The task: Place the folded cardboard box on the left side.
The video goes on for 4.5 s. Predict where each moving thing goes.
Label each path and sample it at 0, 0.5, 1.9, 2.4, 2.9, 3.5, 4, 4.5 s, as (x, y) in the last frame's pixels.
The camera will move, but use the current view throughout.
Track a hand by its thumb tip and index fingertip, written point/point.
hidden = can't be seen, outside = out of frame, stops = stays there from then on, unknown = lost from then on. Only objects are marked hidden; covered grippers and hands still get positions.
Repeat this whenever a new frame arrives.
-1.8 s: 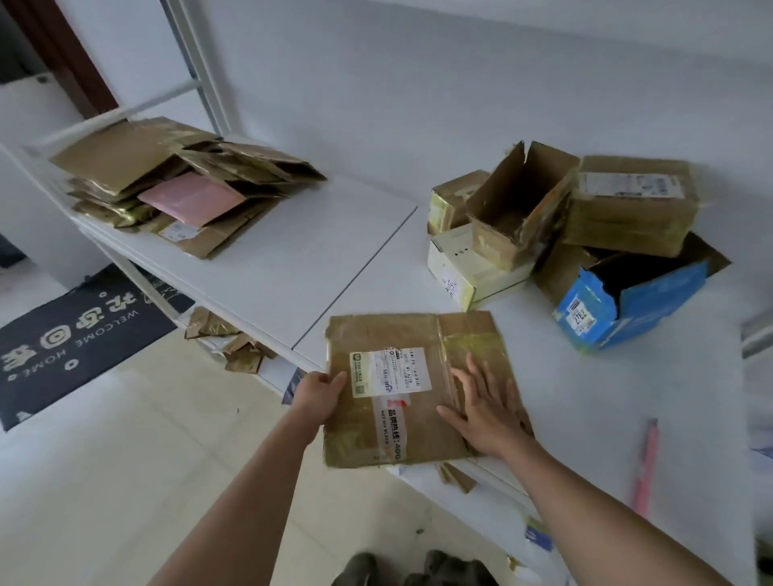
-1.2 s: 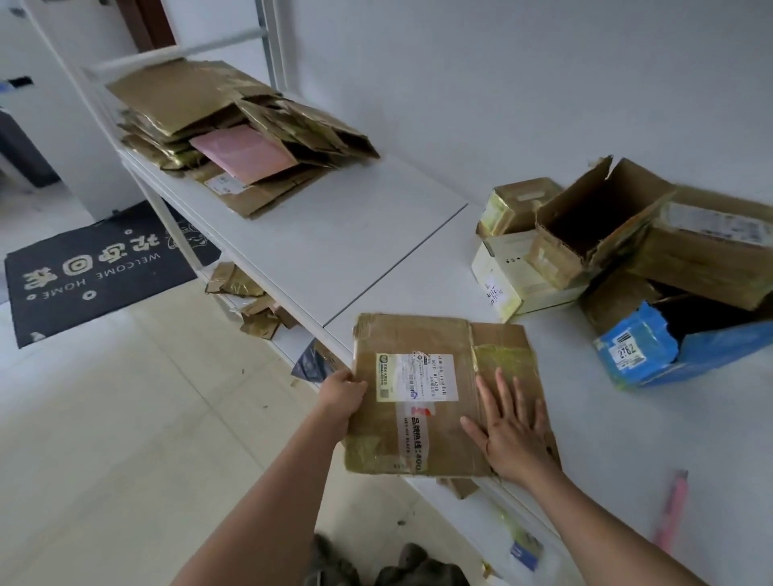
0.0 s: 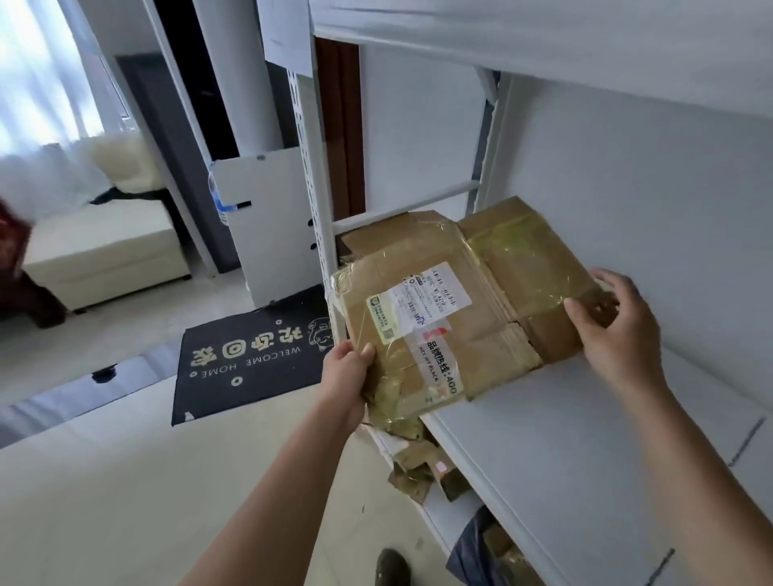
large flattened brown box with shipping label: (465, 308) (428, 247) (423, 271) (423, 278) (419, 278) (431, 291) (425, 287) (419, 262)
bunch of small flattened brown boxes: (536, 307) (536, 307) (536, 307) (536, 307) (536, 307) (536, 307) (536, 307) (559, 325)
left hand: (371, 349)/(378, 346) (382, 267)/(378, 271) (386, 278)/(372, 285) (378, 282)/(365, 276) (379, 289)/(356, 287) (387, 300)/(364, 287) (402, 303)/(387, 279) (400, 285)/(403, 283)
right hand: (569, 301)/(589, 272) (497, 227)/(498, 220) (481, 250)/(484, 239) (484, 270)/(486, 265) (463, 243)/(464, 254) (478, 257)/(490, 256) (436, 281)/(453, 265) (524, 254)/(529, 225)

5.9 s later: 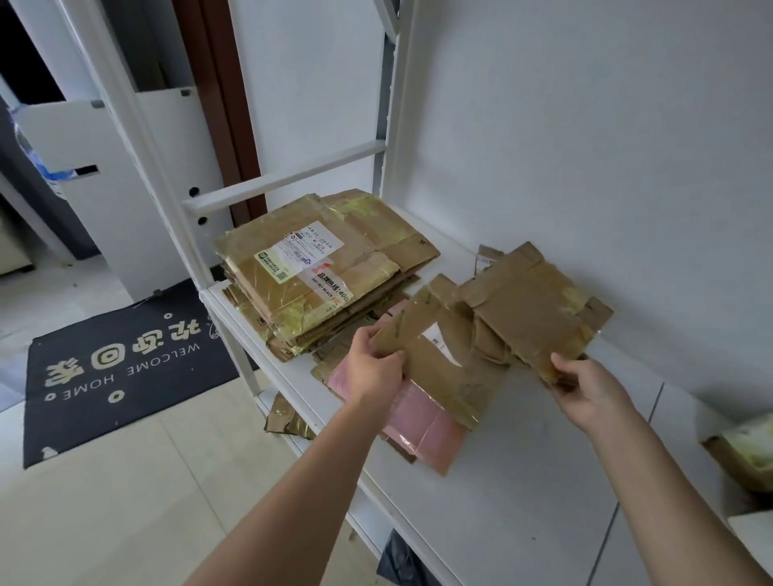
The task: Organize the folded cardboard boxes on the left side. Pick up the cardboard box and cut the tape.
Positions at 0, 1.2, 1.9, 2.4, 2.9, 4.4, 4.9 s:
bunch of small flattened brown boxes: (501, 324) (433, 353) (451, 350) (445, 354) (432, 353) (450, 324) (450, 324)
left hand: (397, 358)/(390, 332) (379, 368)/(349, 349) (384, 360)/(363, 334) (423, 386)/(407, 346) (407, 372)/(386, 330) outside outside
right hand: (547, 354)/(549, 341) (461, 382)/(492, 368) (474, 393)/(515, 377) (465, 359)/(471, 338) (443, 356)/(466, 336) outside outside

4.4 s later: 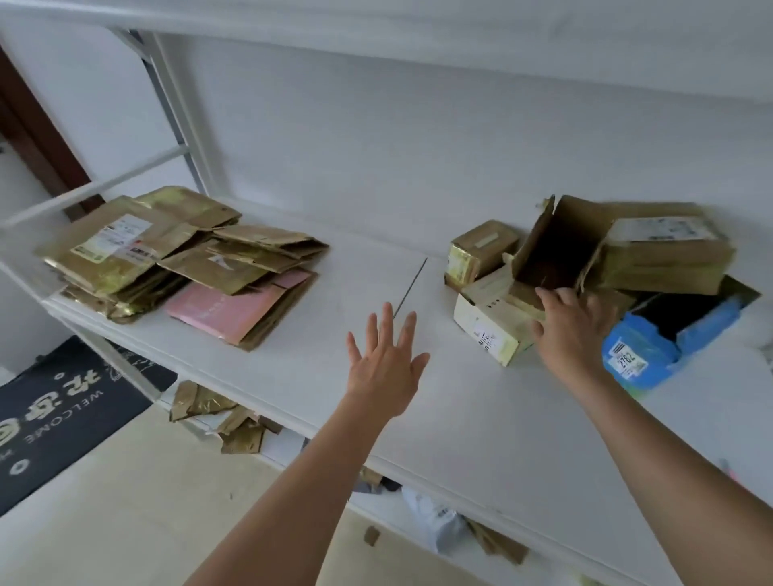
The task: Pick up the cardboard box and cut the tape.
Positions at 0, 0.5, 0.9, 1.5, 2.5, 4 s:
small brown box with orange tape: (562, 260) (534, 350) (530, 433) (560, 487) (606, 483) (609, 490)
pink utility knife: hidden (758, 522) (758, 522) (758, 522) (735, 453) outside
left hand: (424, 350)/(408, 310) (452, 343)/(424, 317) (505, 419)/(493, 375) (519, 442)/(505, 420) (557, 438)/(556, 430) (546, 439)/(564, 436)
right hand: (537, 317)/(547, 287) (610, 355)/(598, 350) (579, 486)/(571, 487) (587, 456)/(568, 436) (647, 429)/(644, 413) (681, 526)/(698, 544)

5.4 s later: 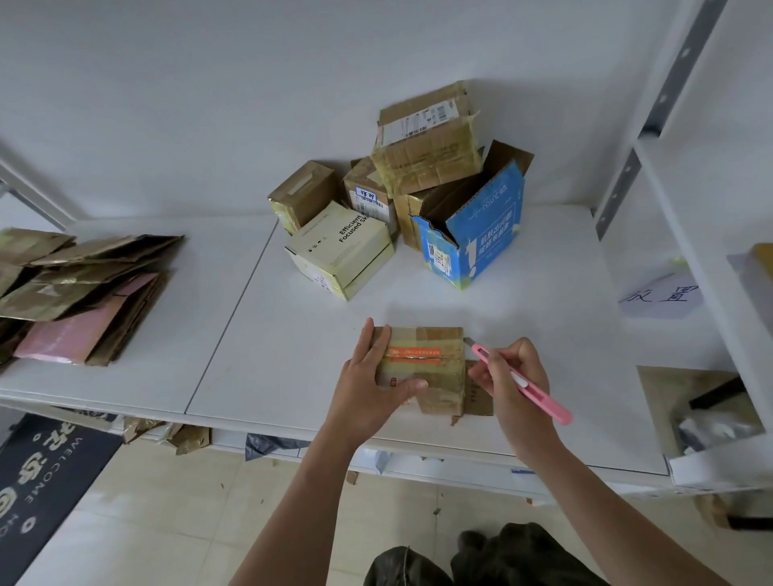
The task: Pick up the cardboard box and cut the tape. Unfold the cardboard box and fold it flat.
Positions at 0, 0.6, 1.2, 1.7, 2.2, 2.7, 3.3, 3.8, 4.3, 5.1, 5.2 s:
small brown box with orange tape: (423, 366) (425, 368) (384, 377) (385, 367) (384, 367) (384, 367) (385, 369) (359, 372) (365, 379) (373, 372) (375, 371)
pink utility knife: (522, 383) (540, 442) (512, 421) (477, 368) (463, 367) (474, 410) (455, 373) stops
left hand: (425, 379)/(385, 323) (424, 379)/(385, 325) (362, 351)/(344, 335) (387, 355)/(374, 314) (397, 368)/(373, 315) (397, 370)/(373, 315) (395, 359)/(376, 315) (353, 384)/(317, 344) (353, 385)/(319, 341) (353, 387)/(327, 331) (354, 384)/(329, 329)
right hand: (490, 353)/(496, 368) (495, 398)/(499, 411) (477, 378)/(479, 388) (452, 333)/(456, 346) (439, 337)/(447, 348) (446, 382)/(452, 395) (455, 324)/(439, 299) (389, 355)/(382, 343) (360, 354)/(371, 342) (404, 341)/(392, 323) (405, 338)/(392, 330)

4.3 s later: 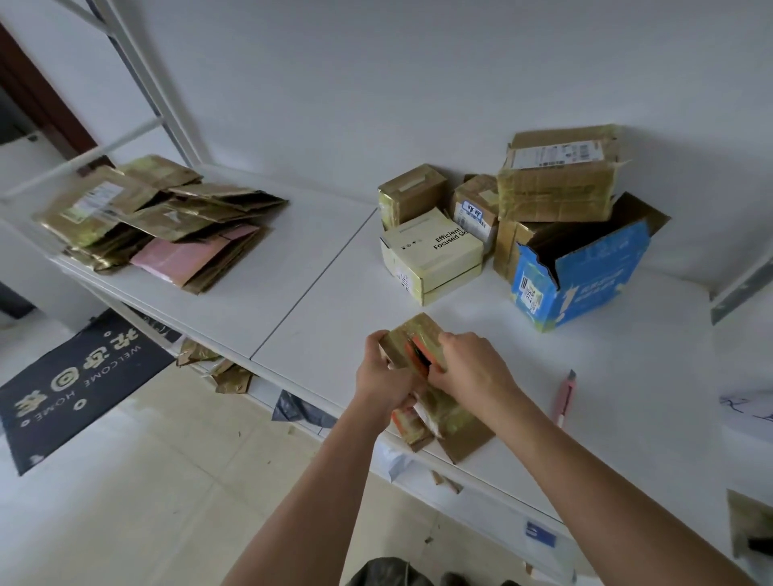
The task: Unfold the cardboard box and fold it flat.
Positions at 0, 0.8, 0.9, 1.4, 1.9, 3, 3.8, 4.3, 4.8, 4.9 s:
small brown box with orange tape: (429, 387) (439, 382) (442, 381) (448, 384) (441, 383) (455, 351) (442, 392) (419, 395) (331, 355) (334, 358)
left hand: (418, 388)/(395, 336) (416, 390)/(406, 329) (418, 388)/(408, 328) (451, 354)/(410, 329) (406, 383)/(384, 343) (394, 342)/(410, 341) (392, 370)/(390, 373) (378, 392)/(353, 352) (314, 363)/(310, 333) (352, 363)/(342, 335)
right hand: (430, 361)/(443, 354) (476, 363)/(469, 342) (478, 361)/(467, 349) (473, 368)/(465, 352) (478, 360)/(469, 340) (491, 374)/(502, 300) (446, 402)/(454, 362) (433, 394)/(426, 365) (418, 293)/(420, 257) (413, 287)/(417, 250)

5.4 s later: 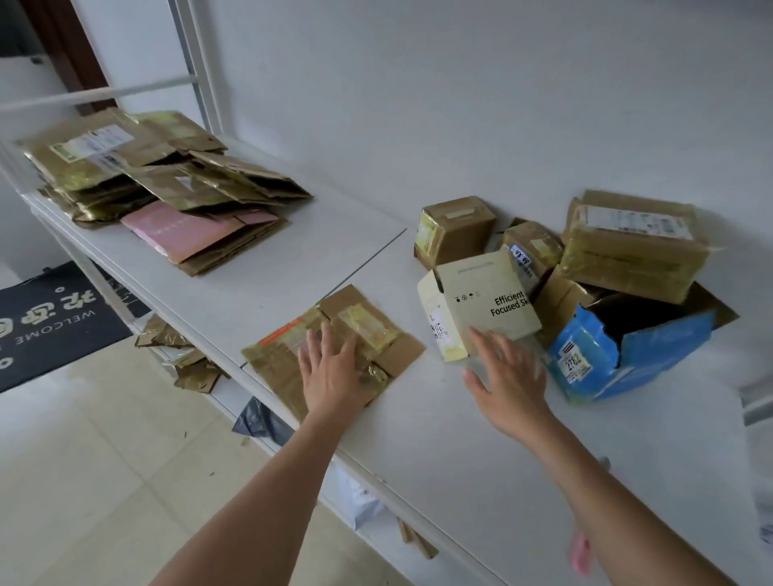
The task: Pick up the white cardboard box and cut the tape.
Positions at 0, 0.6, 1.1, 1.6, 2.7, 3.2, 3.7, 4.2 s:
pink utility knife: (585, 544) (585, 544) (585, 544) (585, 544) (635, 445) (557, 436) (531, 434) (611, 563)
white cardboard box with black text: (479, 304) (463, 309) (508, 415) (472, 464) (477, 449) (465, 452) (466, 451) (469, 444)
left hand: (357, 368)/(353, 328) (421, 378)/(428, 325) (503, 377)/(495, 341) (468, 403)/(459, 388) (484, 396)/(467, 378) (464, 403)/(462, 382) (461, 401)/(464, 384) (454, 394)/(453, 376)
right hand: (465, 367)/(471, 326) (493, 351)/(520, 302) (566, 453)/(554, 440) (533, 487)/(524, 502) (590, 408)/(592, 413) (509, 398)/(510, 416) (487, 398)/(494, 412) (543, 510)/(567, 532)

